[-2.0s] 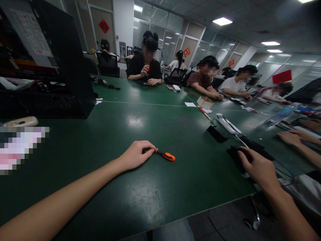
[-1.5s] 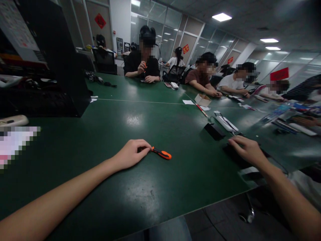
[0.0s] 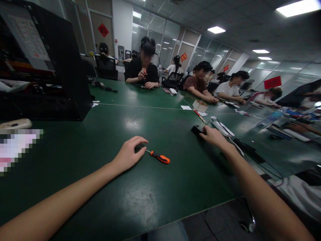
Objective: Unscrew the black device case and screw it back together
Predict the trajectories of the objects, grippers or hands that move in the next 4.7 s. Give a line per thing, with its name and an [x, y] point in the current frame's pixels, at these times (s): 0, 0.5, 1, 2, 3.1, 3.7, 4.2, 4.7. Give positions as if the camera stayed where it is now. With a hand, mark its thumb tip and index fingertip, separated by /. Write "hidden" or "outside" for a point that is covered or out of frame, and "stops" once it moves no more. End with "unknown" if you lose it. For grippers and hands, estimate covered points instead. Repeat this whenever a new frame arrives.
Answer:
orange and black screwdriver: [159, 157] [153, 158] [164, 141] [156, 126] [156, 129] stops
black device case with green circuit board: [199, 132] [138, 142] [138, 144] [142, 148] [143, 148] [141, 148] [142, 148] [144, 149]
left hand: [146, 147]/[149, 144] [141, 144]/[141, 136] [143, 145]/[142, 139] [147, 149]/[147, 142] [147, 149]/[147, 143] stops
right hand: [200, 134]/[202, 134] [146, 168]/[145, 153] [164, 145]/[160, 143] [150, 123]/[152, 120] [156, 127]/[149, 127] [153, 128]/[149, 126] [155, 126]/[149, 123] [154, 129]/[149, 123]

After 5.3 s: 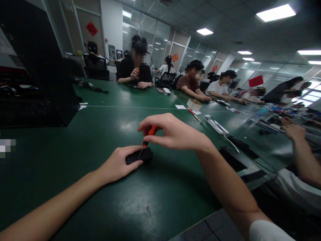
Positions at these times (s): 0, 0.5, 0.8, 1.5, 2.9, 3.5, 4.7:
orange and black screwdriver: [147, 140] [146, 143] [147, 141] [145, 148] [159, 148] [159, 141] [150, 144]
left hand: [142, 161]/[146, 150] [142, 161]/[146, 151] [142, 160]/[145, 151] [143, 161]/[141, 155] [143, 163]/[141, 152] [143, 162]/[142, 151] [140, 163]/[140, 149]
right hand: [145, 140]/[140, 135] [142, 141]/[140, 139] [148, 145]/[139, 143] [140, 148]/[146, 148] [157, 137]/[164, 146] [157, 133]/[161, 141] [148, 137]/[154, 143]

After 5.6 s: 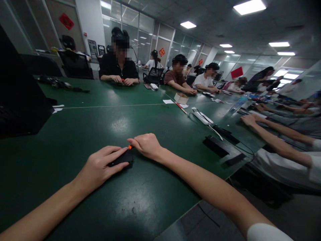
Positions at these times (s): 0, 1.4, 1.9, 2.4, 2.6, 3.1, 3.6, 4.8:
orange and black screwdriver: [130, 147] [139, 142] [130, 144] [125, 144] [126, 144] [125, 157] stops
black device case with green circuit board: [121, 160] [120, 160] [117, 166] [117, 166] [117, 166] [115, 166] [182, 123] [196, 133]
flat black case lid: hidden [116, 150] [104, 143] [109, 147] [113, 147] [113, 144] [109, 147] [132, 141]
left hand: [125, 165]/[128, 148] [119, 152]/[122, 145] [101, 135]/[112, 145] [110, 148]/[113, 144] [113, 148]/[113, 145] [113, 147]/[114, 145] [106, 150]/[106, 144] [122, 161]/[125, 151]
right hand: [127, 141]/[135, 146] [136, 136]/[142, 143] [133, 148]/[132, 146] [132, 149]/[128, 147] [129, 147]/[127, 148] [116, 180]/[107, 162] [179, 124]/[179, 117] [141, 143]/[136, 139]

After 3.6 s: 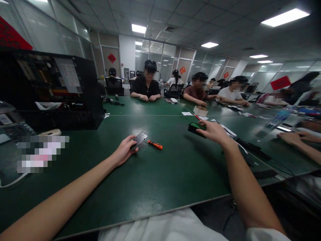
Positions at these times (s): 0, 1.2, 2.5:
black device case with green circuit board: [198, 129] [212, 140] [212, 140]
flat black case lid: [139, 140] [155, 138] [213, 130]
left hand: [137, 141]/[137, 137] [147, 149]/[149, 144] [149, 151]/[149, 153]
right hand: [195, 130]/[196, 124] [162, 138]/[158, 137] [211, 135]/[212, 131]

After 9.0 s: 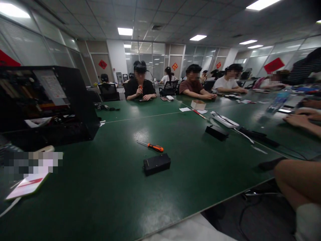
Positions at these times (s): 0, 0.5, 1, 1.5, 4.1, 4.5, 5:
orange and black screwdriver: [153, 147] [153, 147] [150, 141] [163, 131] [192, 114] [164, 134] [167, 137]

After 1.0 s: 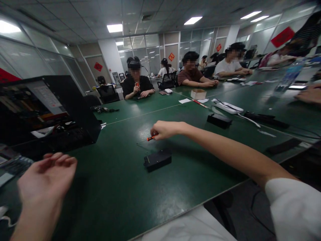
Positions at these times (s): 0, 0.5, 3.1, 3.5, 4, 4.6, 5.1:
orange and black screwdriver: [151, 138] [160, 126] [187, 105] [162, 130] [165, 132] [168, 127] [165, 124]
black device case: [157, 160] [158, 159] [162, 159] stops
left hand: [61, 151]/[56, 162] [158, 162]/[157, 152] [162, 162]/[160, 145] [162, 163]/[163, 152] [162, 163]/[163, 152] [162, 162]/[164, 151] [159, 166]/[161, 152]
right hand: [155, 139]/[154, 138] [152, 130]/[159, 125] [167, 72]/[167, 92] [143, 111]/[153, 123] [149, 115]/[156, 127] [161, 119]/[163, 117] [155, 132]/[153, 115]

